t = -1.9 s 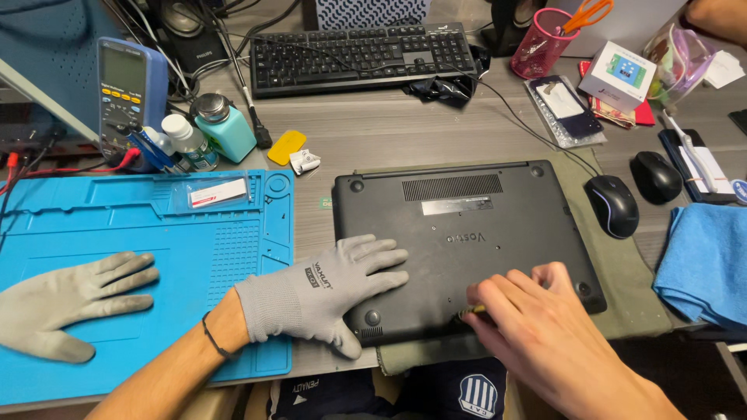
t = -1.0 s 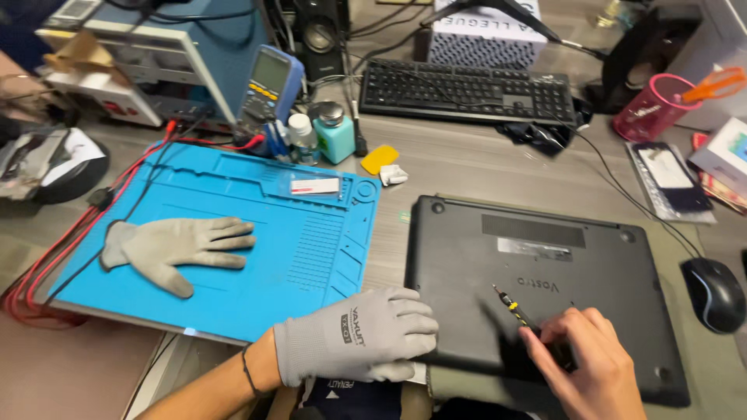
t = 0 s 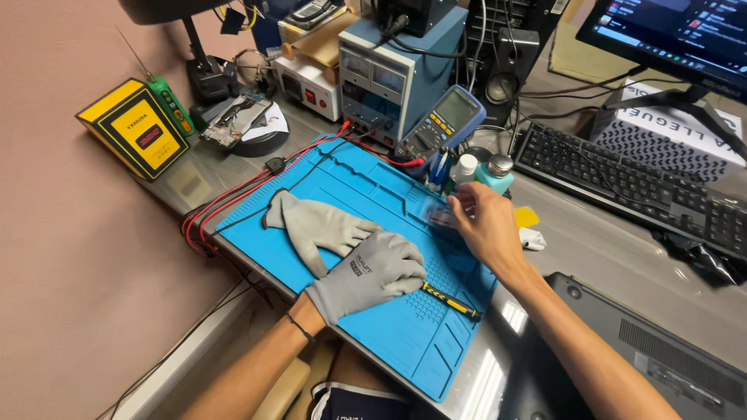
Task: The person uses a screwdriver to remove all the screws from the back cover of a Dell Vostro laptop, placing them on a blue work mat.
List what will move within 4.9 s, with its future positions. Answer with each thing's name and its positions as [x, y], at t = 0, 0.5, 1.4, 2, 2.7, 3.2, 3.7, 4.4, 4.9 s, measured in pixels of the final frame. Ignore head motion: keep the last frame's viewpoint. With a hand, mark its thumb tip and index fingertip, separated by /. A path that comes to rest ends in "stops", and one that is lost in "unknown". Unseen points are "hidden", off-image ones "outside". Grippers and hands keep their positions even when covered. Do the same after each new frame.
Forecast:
black tweezers: [451, 184] [458, 168] outside outside outside outside outside outside outside
left hand: [425, 270]/[403, 280] [421, 272]/[398, 278] [521, 347]/[525, 348] [587, 418]/outside [586, 416]/outside outside [588, 414]/outside [583, 416]/outside outside
right hand: [446, 203]/[454, 198] [447, 187]/[456, 192] outside outside outside outside outside outside outside

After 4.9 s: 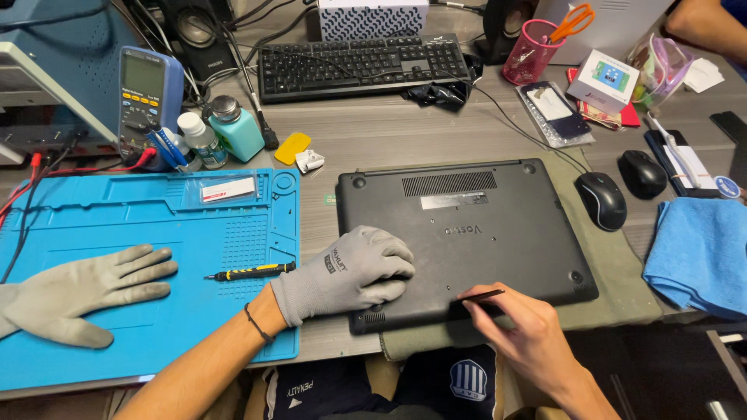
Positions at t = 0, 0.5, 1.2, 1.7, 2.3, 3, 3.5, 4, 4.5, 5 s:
black and yellow precision screwdriver: [252, 273] [252, 273] [252, 273] [252, 273] [230, 275] [261, 271] [267, 267] [376, 252] [678, 328] [663, 278]
black tweezers: [480, 296] [482, 299] [483, 296] [496, 277] [359, 161] [307, 164] [323, 194] [461, 283] [719, 350] [721, 288]
small black screw: hidden hidden hidden [450, 293] [330, 201] [296, 211] hidden hidden hidden hidden
left hand: [399, 276]/[401, 281] [393, 278]/[403, 282] [397, 276]/[403, 281] [390, 274]/[403, 280] [306, 292]/[284, 303] [244, 288]/[239, 300] [242, 280]/[244, 268] [341, 265]/[350, 250] [549, 312]/[577, 303] [509, 321]/[520, 315]
right hand: [468, 311]/[465, 301] [470, 312]/[467, 303] [472, 309]/[468, 303] [480, 289]/[475, 285] [345, 181]/[344, 177] [298, 184]/[306, 185] [306, 202]/[310, 199] [469, 280]/[445, 277] [695, 316]/[683, 316] [656, 272]/[695, 252]

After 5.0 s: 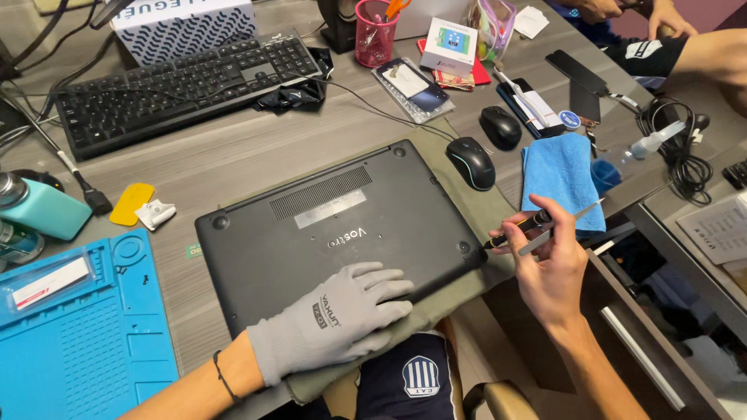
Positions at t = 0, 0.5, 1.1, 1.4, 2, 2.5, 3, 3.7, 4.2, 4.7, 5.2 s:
black and yellow precision screwdriver: [516, 231] [507, 227] [496, 227] [493, 230] [501, 223] [505, 233] [502, 232] [503, 230] [506, 231] stops
black tweezers: [558, 228] [551, 210] [525, 203] [523, 199] [538, 187] [544, 182] [532, 176] [532, 176] [534, 174] [529, 174] [531, 179]
left hand: [392, 325]/[403, 313] [389, 327]/[398, 313] [387, 327]/[398, 312] [385, 329]/[395, 314] [388, 331]/[401, 313] [389, 331]/[402, 313] [393, 330]/[399, 316] [367, 313]/[384, 300] [350, 298]/[367, 247] [345, 296]/[359, 246] [345, 301]/[357, 246]
right hand: [509, 227]/[532, 200] [491, 223]/[517, 199] [482, 223]/[506, 223] [488, 230]/[501, 228] [495, 221]/[495, 212] [495, 236]/[506, 214] [482, 231]/[508, 221] [485, 234]/[505, 218] [493, 236]/[500, 223] [487, 240]/[509, 224] [490, 236]/[516, 233]

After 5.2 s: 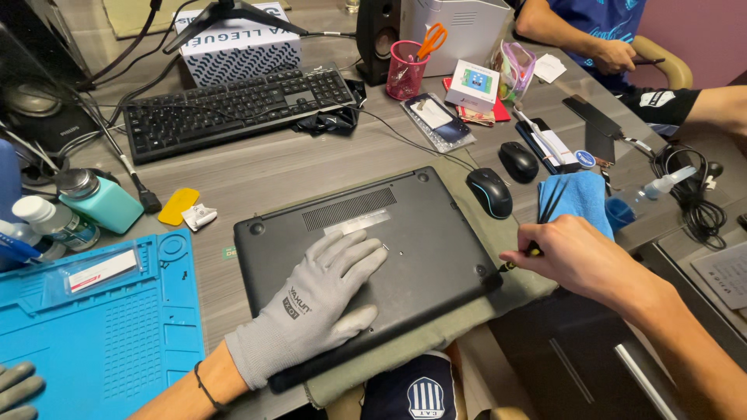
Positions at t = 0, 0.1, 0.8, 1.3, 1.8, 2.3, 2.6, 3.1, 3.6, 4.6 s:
black and yellow precision screwdriver: [525, 257] [525, 256] [524, 257] [520, 256] [523, 256] [505, 268] [511, 264] [506, 266] [509, 264] [511, 263]
black tweezers: [547, 210] [537, 209] [538, 211] [523, 208] [520, 210] [515, 222] [507, 221] [506, 224] [497, 222] [489, 221]
left hand: [368, 307]/[384, 256] [372, 310]/[386, 256] [325, 284]/[363, 268] [365, 328]/[347, 308] [365, 325]/[354, 307] stops
right hand: [506, 261]/[530, 260] [511, 262]/[523, 260] [509, 261]/[533, 260] [511, 263]/[522, 261] [508, 271]/[543, 263] [501, 264]/[542, 259] [505, 274]/[535, 255] [499, 267]/[538, 254] [507, 274]/[518, 241] [507, 278]/[525, 248]

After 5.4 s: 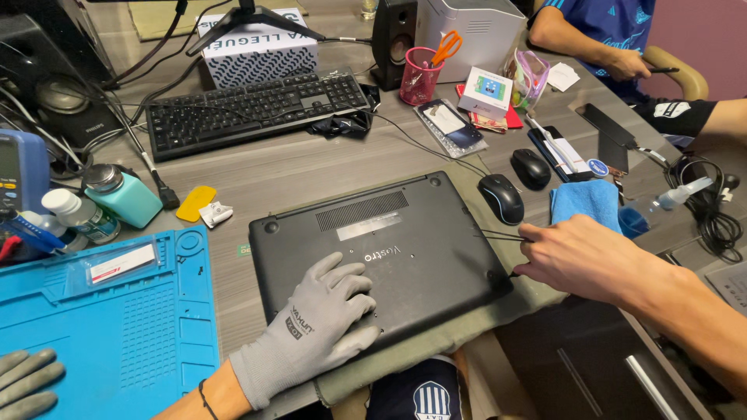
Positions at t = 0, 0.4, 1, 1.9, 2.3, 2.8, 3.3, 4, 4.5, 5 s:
black and yellow precision screwdriver: [518, 273] [520, 249] [546, 354] [539, 325] [539, 322] [466, 268] [246, 261] [334, 258] [358, 335] [446, 269]
black tweezers: [510, 237] [530, 215] [540, 319] [521, 300] [521, 294] [427, 262] [229, 265] [305, 259] [284, 330] [299, 280]
small black screw: hidden hidden [507, 280] [505, 281] [507, 278] [402, 251] [204, 269] stops
left hand: [375, 326]/[366, 311] [373, 325]/[367, 312] [369, 328]/[366, 317] [375, 327]/[371, 319] [367, 326]/[364, 318] [314, 354]/[310, 344] [185, 398]/[183, 374] [183, 352]/[164, 316] [272, 315]/[292, 319] [294, 295]/[308, 273]
right hand: [517, 273]/[548, 261] [510, 258]/[537, 254] [526, 356]/[519, 305] [531, 326]/[532, 313] [535, 323]/[533, 308] [443, 275]/[433, 280] [254, 272]/[253, 275] [315, 275]/[309, 278] [342, 345]/[322, 333] [451, 284]/[458, 275]

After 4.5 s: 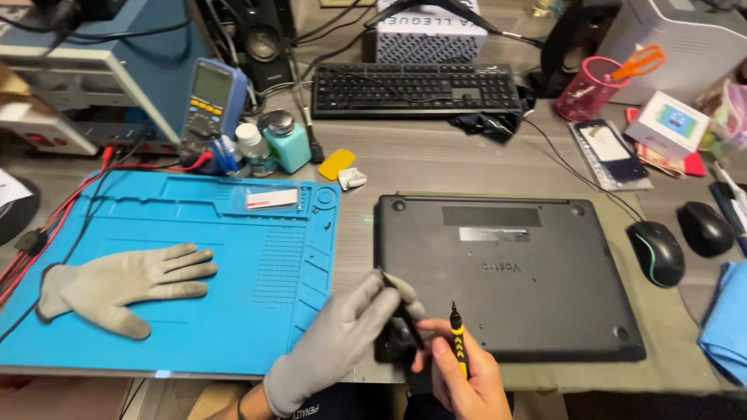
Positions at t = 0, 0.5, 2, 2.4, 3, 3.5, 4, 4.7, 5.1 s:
black and yellow precision screwdriver: [459, 342] [573, 312] [663, 256] [659, 253] [659, 263] stops
black tweezers: [404, 313] [424, 270] [411, 275] [412, 279] [450, 320] [457, 334] stops
left hand: [397, 295]/[412, 305] [416, 282]/[432, 266] [416, 261]/[430, 284] [419, 265]/[432, 289] [448, 320]/[449, 317] [451, 319]/[433, 329] [447, 318]/[434, 331] [435, 320]/[429, 334] [441, 324]/[436, 332]
right hand: [441, 346]/[422, 325] [574, 329]/[585, 323] [636, 250]/[668, 268] [638, 251]/[675, 249] [647, 252]/[678, 253] [642, 261]/[667, 249] [642, 258]/[675, 252] [649, 265]/[670, 252] [653, 263]/[671, 255]

